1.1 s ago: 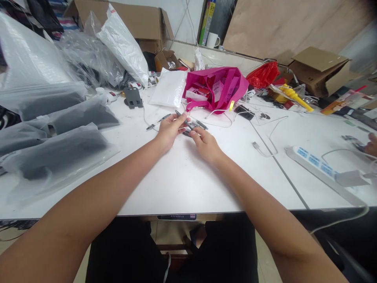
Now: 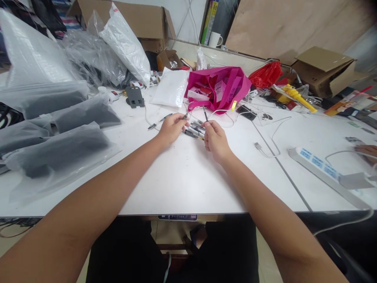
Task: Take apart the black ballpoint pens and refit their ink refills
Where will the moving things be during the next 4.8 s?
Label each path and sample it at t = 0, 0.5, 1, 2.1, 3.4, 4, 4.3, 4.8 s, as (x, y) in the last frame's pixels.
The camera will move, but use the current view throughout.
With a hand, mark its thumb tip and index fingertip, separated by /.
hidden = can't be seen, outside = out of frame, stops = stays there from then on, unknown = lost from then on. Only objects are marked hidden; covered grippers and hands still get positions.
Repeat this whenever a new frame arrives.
black ballpoint pen (barrel): (208, 126) (208, 126) (207, 125) (211, 121) (205, 127) (196, 130) stops
black pen grip section: (184, 117) (190, 133) (191, 136) (196, 137) (196, 137) hidden hidden hidden
thin pen ink refill: (206, 115) (206, 115) (204, 114) (209, 110) (202, 116) (191, 121) stops
left hand: (187, 122)/(190, 122) (191, 136)/(198, 134) (193, 139)/(195, 136) (195, 139)/(198, 137) (190, 130)/(190, 131) (193, 116)/(197, 122) (194, 117)/(198, 125) (196, 119)/(197, 123)
right hand: (203, 120)/(204, 127) (204, 119)/(204, 127) (203, 120)/(203, 127) (207, 117)/(206, 124) (200, 123)/(200, 128) (194, 127)/(195, 134) stops

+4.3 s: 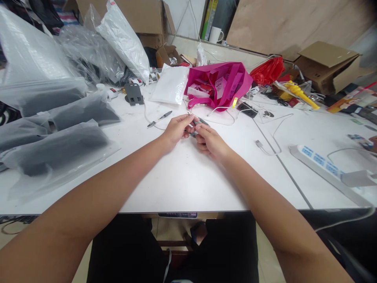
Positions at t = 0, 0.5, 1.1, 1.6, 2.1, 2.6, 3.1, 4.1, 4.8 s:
black ballpoint pen (barrel): (197, 127) (197, 127) hidden hidden (221, 131) (219, 131) (220, 131) (216, 132) (202, 127)
left hand: (194, 114)/(198, 122) (196, 116)/(197, 120) (201, 130)/(200, 132) (201, 144)/(202, 144) (201, 141)/(201, 144) (200, 140)/(200, 143) (197, 139)/(199, 144) (197, 139)/(198, 142) (205, 132)/(204, 127)
right hand: (195, 124)/(195, 132) (194, 124)/(196, 131) (211, 117)/(210, 122) (219, 116)/(216, 118) (220, 121)/(219, 119) (219, 121)/(219, 119) (219, 121)/(218, 119) (215, 122)/(215, 120) (205, 120)/(202, 124)

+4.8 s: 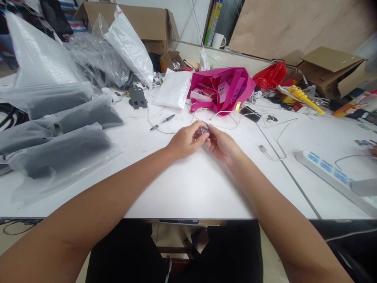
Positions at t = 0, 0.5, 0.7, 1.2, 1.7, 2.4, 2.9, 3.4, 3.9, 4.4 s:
black ballpoint pen (barrel): (163, 123) (163, 123) (163, 123) (163, 123) (163, 123) (163, 121) (200, 129) (198, 136) (197, 133) (198, 131)
black pen grip section: hidden hidden hidden hidden hidden hidden (197, 117) (193, 128) (194, 127) (194, 121)
thin pen ink refill: hidden (193, 123) (190, 120) (204, 140) (210, 142) (206, 140) hidden hidden hidden hidden
left hand: (208, 136)/(207, 131) (193, 120)/(191, 124) (182, 116)/(182, 118) (200, 142)/(199, 142) (199, 143)/(200, 140) (166, 121)/(167, 119) (205, 128)/(204, 129) (192, 111)/(197, 123) (193, 116)/(198, 123) (202, 122)/(202, 126)
right hand: (208, 125)/(205, 128) (206, 131)/(201, 131) (208, 130)/(203, 129) (216, 122)/(214, 122) (218, 120)/(215, 121) (211, 128)/(210, 127) (195, 133)/(199, 142) (197, 132)/(200, 144) (193, 133)/(193, 144) unknown

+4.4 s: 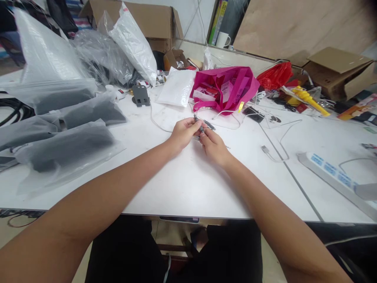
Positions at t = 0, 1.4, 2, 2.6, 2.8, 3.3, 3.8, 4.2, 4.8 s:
black ballpoint pen (barrel): (201, 130) (197, 131) (200, 131) (200, 132) (200, 132) (200, 131) (201, 132) (206, 129) (222, 125)
black pen grip section: (196, 119) (192, 124) (195, 121) (194, 122) (196, 120) (193, 120) (180, 111) (178, 113) (198, 140)
thin pen ink refill: hidden hidden hidden hidden hidden hidden (196, 123) (199, 120) (215, 114)
left hand: (205, 121)/(204, 125) (209, 121)/(197, 134) (208, 120)/(198, 130) (207, 120)/(196, 130) (205, 122)/(200, 129) (205, 119)/(198, 129) (186, 102)/(182, 116) (179, 107)/(179, 114) (197, 141)/(200, 142)

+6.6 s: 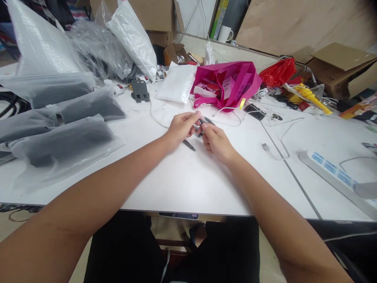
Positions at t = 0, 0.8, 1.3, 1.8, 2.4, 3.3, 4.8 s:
black pen grip section: (189, 145) (189, 145) (189, 145) (189, 145) (189, 145) (190, 133) (193, 137)
thin pen ink refill: (200, 118) (200, 119) (200, 119) (199, 119) (178, 104) (181, 107) (203, 116)
left hand: (203, 111)/(202, 122) (204, 115)/(205, 120) (203, 117)/(206, 121) (203, 116)/(206, 121) (170, 91)/(173, 98) (176, 96)/(178, 102) (198, 112)/(196, 120)
right hand: (200, 120)/(200, 133) (200, 121)/(198, 134) (197, 127)/(197, 134) unknown

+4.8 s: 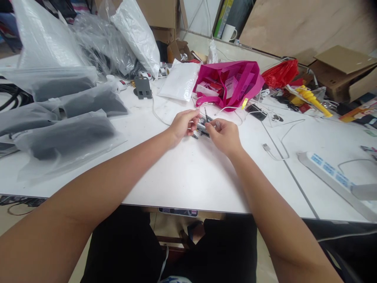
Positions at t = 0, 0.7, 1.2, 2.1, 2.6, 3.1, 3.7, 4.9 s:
thin pen ink refill: (206, 114) (206, 118) (205, 119) (204, 120) (203, 122) (202, 123) (201, 121) (198, 122)
left hand: (201, 110)/(199, 118) (195, 128)/(196, 131) (186, 136)/(190, 135) (193, 123)/(192, 122) (195, 131)/(192, 128) (193, 135)/(190, 136) (193, 125)/(189, 127) (187, 126)/(191, 124)
right hand: (207, 125)/(208, 131) (208, 128)/(209, 133) (207, 128)/(209, 133) (206, 128)/(208, 134) (205, 129)/(208, 134) (203, 130)/(206, 136) stops

